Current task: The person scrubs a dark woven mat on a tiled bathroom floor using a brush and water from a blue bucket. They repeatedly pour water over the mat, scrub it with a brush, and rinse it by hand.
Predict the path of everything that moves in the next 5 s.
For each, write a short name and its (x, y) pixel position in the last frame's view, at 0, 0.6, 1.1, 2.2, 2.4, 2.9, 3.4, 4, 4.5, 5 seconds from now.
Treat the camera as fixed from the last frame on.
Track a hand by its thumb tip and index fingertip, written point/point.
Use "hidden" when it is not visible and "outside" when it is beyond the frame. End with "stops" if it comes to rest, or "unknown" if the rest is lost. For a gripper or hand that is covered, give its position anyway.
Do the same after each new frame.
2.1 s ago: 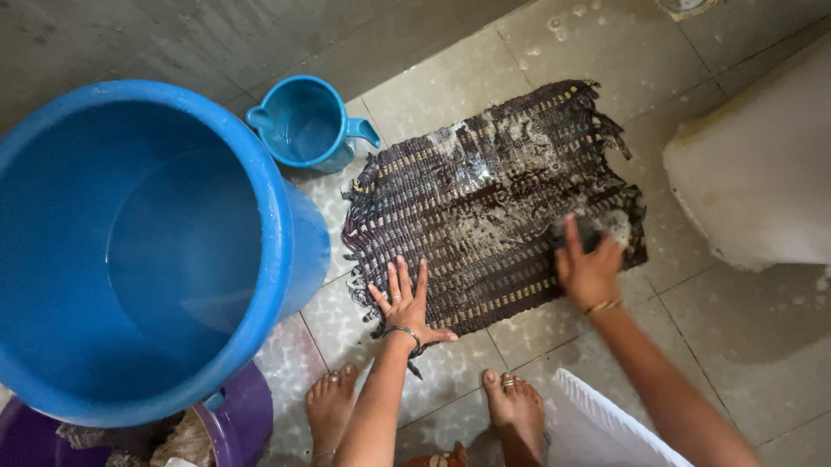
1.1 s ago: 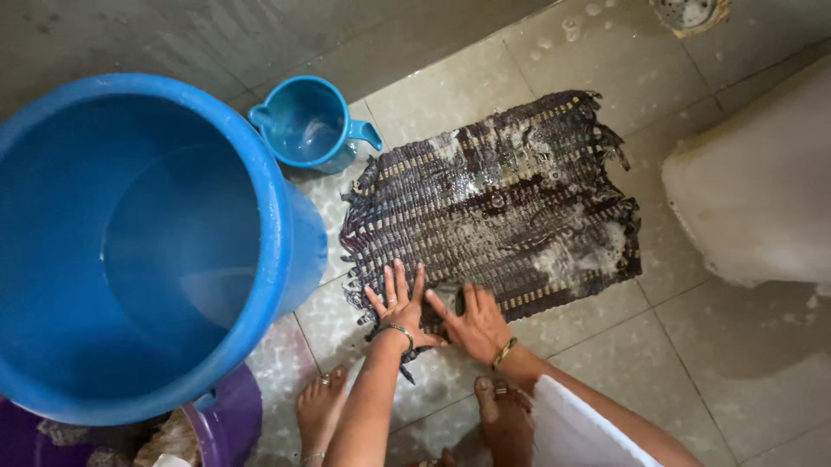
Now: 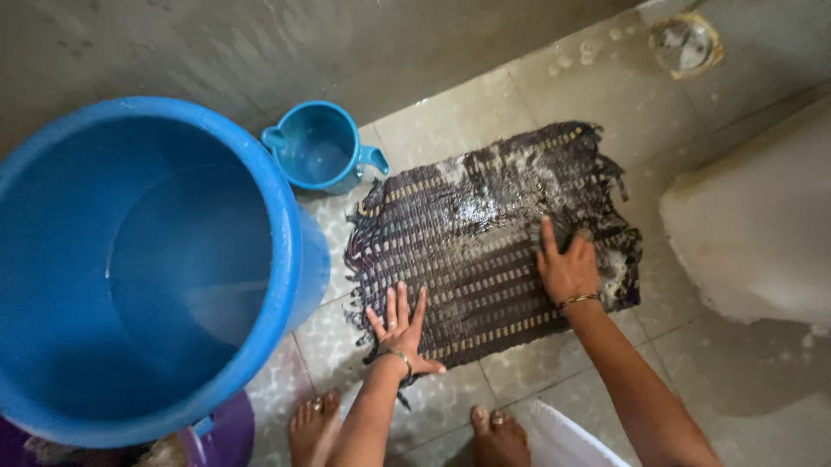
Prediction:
dark woven striped mat: (491, 249) (491, 244) (506, 269) (510, 277) (514, 282) (517, 275) (517, 286) (513, 279) (512, 281) (487, 267)
black scrub brush with blue and white bristles: (564, 241) (500, 244) (567, 259) (514, 227) (447, 252) (511, 211) (538, 198) (488, 193) (570, 212) (621, 236)
left hand: (442, 374)/(420, 286) (443, 376)/(419, 289) (454, 407)/(435, 322) (444, 335)/(417, 256) (444, 336)/(419, 257) (447, 332)/(420, 256) (448, 338)/(424, 256) (440, 342)/(419, 256) (457, 290)/(433, 252) (435, 258)/(424, 221)
right hand: (540, 256)/(546, 219) (489, 255)/(494, 220) (550, 275)/(556, 240) (498, 247)/(501, 209) (438, 266)/(433, 232) (492, 212)/(513, 207) (518, 211)/(521, 174) (471, 197)/(490, 191) (593, 192)/(571, 196) (651, 219)/(613, 212)

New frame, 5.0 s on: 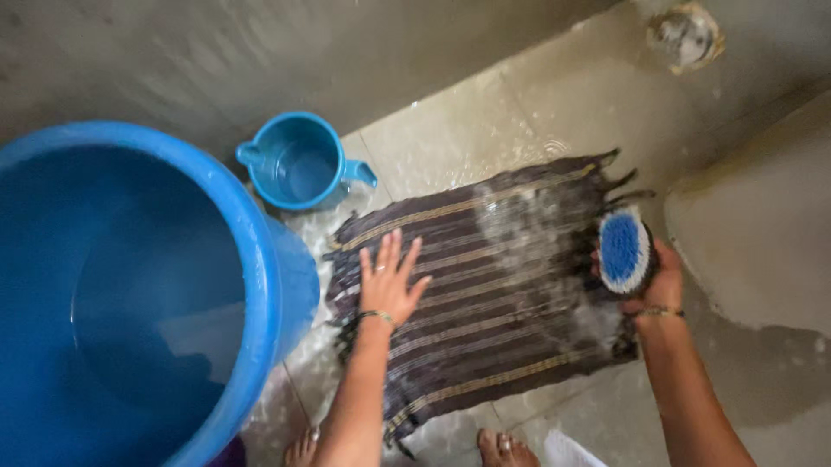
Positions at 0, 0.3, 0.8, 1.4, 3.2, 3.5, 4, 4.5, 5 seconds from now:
dark woven striped mat: (483, 285) (448, 279) (468, 275) (473, 280) (467, 284) (466, 281) (466, 279) (470, 277) (473, 280)
black scrub brush with blue and white bristles: (626, 253) (590, 279) (650, 313) (632, 304) (562, 312) (566, 305) (561, 303) (626, 272) (496, 325)
left hand: (428, 276)/(415, 237) (397, 273)/(377, 240) (447, 335)/(436, 299) (468, 376)/(432, 314) (459, 384)/(431, 308) stops
right hand: (659, 236)/(617, 226) (609, 258)/(601, 241) (642, 300)/(659, 278) (613, 315)/(623, 281) (542, 312)/(547, 302) (545, 305)/(559, 305) (556, 305)/(572, 284) (607, 282)/(616, 254) (487, 333)/(500, 300)

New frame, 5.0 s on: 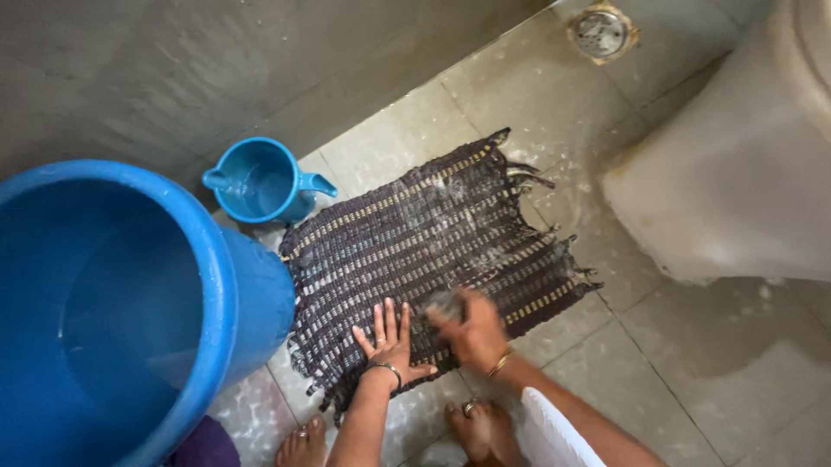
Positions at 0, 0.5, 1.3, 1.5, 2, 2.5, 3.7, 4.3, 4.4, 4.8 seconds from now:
dark woven striped mat: (422, 270) (413, 275) (413, 277) (413, 277) (413, 277) (413, 277) (417, 266) (419, 266) (416, 266) (425, 287)
black scrub brush with blue and white bristles: (449, 310) (525, 248) (522, 267) (519, 292) (475, 269) (424, 284) (434, 286) (408, 302) (447, 269) (555, 254)
small blue plastic mug: (260, 182) (260, 182) (260, 182) (254, 178) (361, 235) (296, 164) (262, 183) stops
left hand: (433, 374)/(400, 303) (429, 378)/(397, 307) (320, 216)/(268, 201) (293, 203)/(270, 203) (370, 274)/(357, 269) (326, 198)/(303, 200) (391, 325)/(369, 294) (395, 326)/(364, 296) (393, 325)/(363, 296) (402, 342)/(376, 312)
right hand: (442, 319)/(450, 287) (505, 259)/(502, 237) (524, 260)/(528, 231) (523, 281)/(525, 253) (487, 247)/(482, 229) (422, 273)/(418, 243) (431, 306)/(415, 280) (406, 301)/(406, 282) (443, 266)/(443, 265) (542, 269)/(543, 240)

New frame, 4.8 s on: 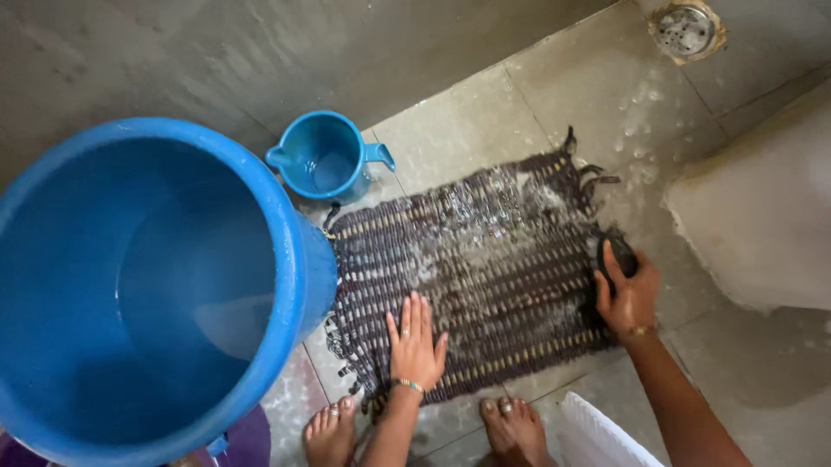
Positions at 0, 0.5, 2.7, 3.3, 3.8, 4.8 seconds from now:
dark woven striped mat: (470, 279) (480, 299) (479, 299) (473, 304) (476, 303) (439, 271)
black scrub brush with blue and white bristles: (617, 259) (494, 280) (446, 235) (610, 173) (600, 210) (637, 269)
left hand: (444, 333)/(420, 299) (442, 318)/(420, 270) (448, 348)/(422, 270) (443, 350)/(423, 269) (442, 305)/(429, 266) (450, 261)/(449, 226)
right hand: (599, 273)/(606, 244) (490, 282)/(486, 264) (444, 245)/(424, 224) (586, 177)/(602, 150) (582, 218)/(589, 195) (675, 254)/(639, 246)

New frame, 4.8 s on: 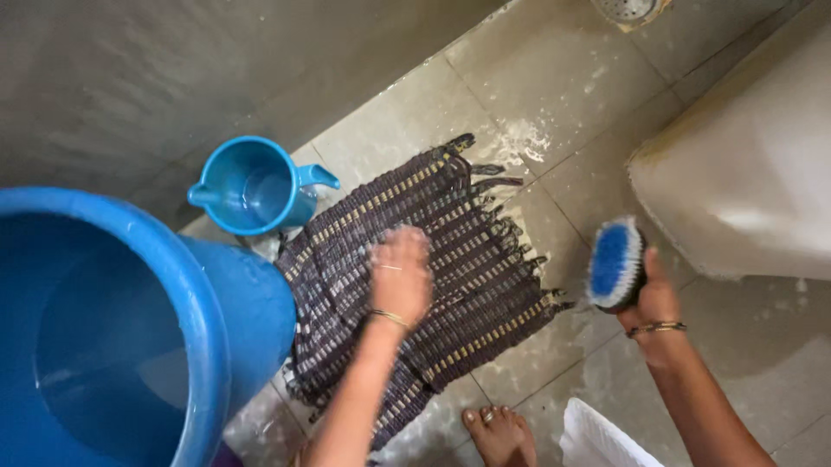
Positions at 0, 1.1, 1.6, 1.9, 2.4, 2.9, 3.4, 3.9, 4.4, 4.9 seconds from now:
dark woven striped mat: (413, 285) (403, 292) (405, 304) (406, 306) (409, 318) (408, 322) (413, 323) (429, 335) (439, 430) outside
black scrub brush with blue and white bristles: (617, 265) (518, 252) (478, 198) (542, 256) (508, 188) (509, 289) (541, 174) (719, 414) (708, 408) (708, 408)
left hand: (422, 275)/(417, 238) (524, 389)/(546, 350) (514, 384)/(544, 340) (516, 338)/(515, 293) (513, 369)/(523, 327) (518, 378)/(524, 337) (512, 333)/(509, 308) (432, 247)/(442, 235) (471, 373)/(480, 354) (358, 340)/(362, 337)
right hand: (654, 248)/(618, 239) (525, 276)/(511, 255) (472, 214)/(464, 187) (544, 256)/(544, 230) (499, 208)/(488, 187) (506, 303)/(492, 284) (530, 188)/(529, 162) (658, 378)/(689, 345) (533, 346)/(521, 330) (704, 438)/(713, 408)

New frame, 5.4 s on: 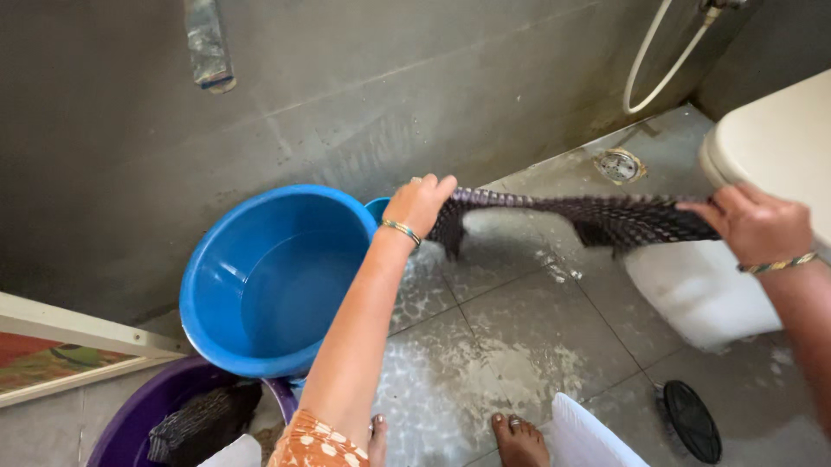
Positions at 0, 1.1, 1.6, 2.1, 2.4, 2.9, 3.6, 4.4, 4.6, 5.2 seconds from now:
dark woven striped mat: (571, 214) (529, 302) (534, 316) stops
small blue plastic mug: (378, 209) (393, 241) (482, 287) (454, 235) (363, 232) (320, 282) (332, 300) (304, 282) stops
left hand: (437, 198)/(444, 194) (419, 258)/(408, 253) (500, 294)/(497, 289) (467, 266)/(435, 240) (376, 252)/(335, 235) (310, 285)/(289, 272) (318, 290)/(321, 282) (383, 294)/(375, 285) (392, 304)/(376, 289) (373, 310)/(360, 294)
right hand: (687, 215)/(725, 220) (614, 401)/(607, 386) (561, 346)/(558, 335) (549, 294)/(543, 287) (585, 238)/(587, 236) (565, 265)/(584, 271) (555, 284)/(548, 280) (649, 222)/(639, 229) (614, 334)/(609, 315) outside

